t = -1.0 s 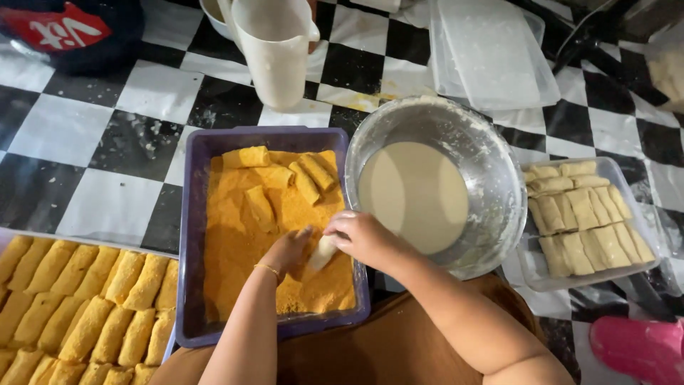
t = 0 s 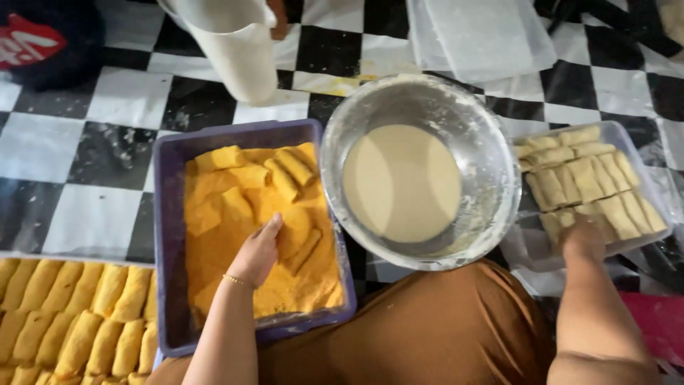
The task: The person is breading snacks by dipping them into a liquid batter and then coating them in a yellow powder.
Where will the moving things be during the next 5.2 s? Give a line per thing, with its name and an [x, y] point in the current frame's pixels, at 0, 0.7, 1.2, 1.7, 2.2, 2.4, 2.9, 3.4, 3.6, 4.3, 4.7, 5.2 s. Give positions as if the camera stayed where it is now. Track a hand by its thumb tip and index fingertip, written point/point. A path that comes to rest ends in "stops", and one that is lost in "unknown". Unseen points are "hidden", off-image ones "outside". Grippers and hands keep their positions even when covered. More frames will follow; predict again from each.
rolled snack: [296, 233] [297, 241] [240, 188] stops
rolled snack: [573, 222] [429, 179] [425, 168] [405, 171] [315, 246] [297, 249] [291, 242] [297, 242] [298, 238] [268, 223] [213, 213] [213, 213]
rolled snack: [552, 228] [552, 228] [552, 228] [552, 228] [552, 228] [552, 228] [546, 227] [542, 227] [546, 228] [424, 177] [407, 179] [412, 176]
left hand: [279, 220]/[285, 219] [309, 247]/[297, 236] [266, 207]/[254, 196] [302, 250]/[281, 239] [313, 236]/[298, 229] [298, 255]/[298, 243] [275, 229]/[270, 235] [306, 253]/[289, 254] [308, 241]/[298, 239] [279, 235]/[263, 227] [268, 215]/[245, 195] [301, 252]/[283, 233]
right hand: [570, 228]/[577, 220] [427, 177]/[434, 167] [419, 150]/[410, 151] [402, 157]/[395, 147] [334, 211]/[330, 209] [430, 167]/[426, 162] [540, 227]/[568, 216] [533, 230]/[546, 234] [534, 243]/[545, 236] [420, 187]/[426, 171] [401, 171]/[403, 165] [412, 147]/[399, 161]

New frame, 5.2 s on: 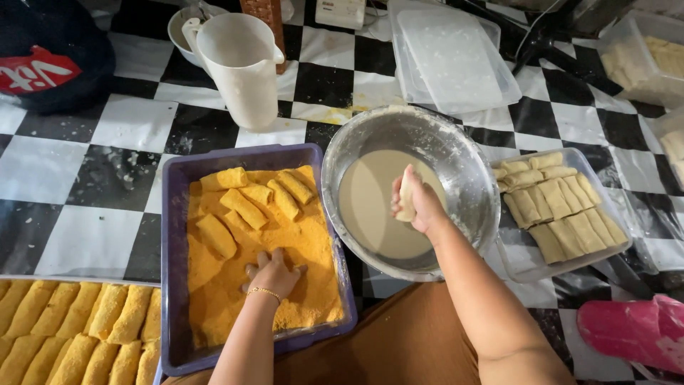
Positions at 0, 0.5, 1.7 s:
rolled snack: [406, 195] [321, 271] [303, 258]
rolled snack: [547, 244] [547, 244] [538, 200]
left hand: [302, 271]/[283, 254] [296, 251]/[293, 257] [311, 279]/[292, 267]
right hand: [404, 168]/[393, 181] [332, 245]/[327, 241] [533, 201]/[544, 199]

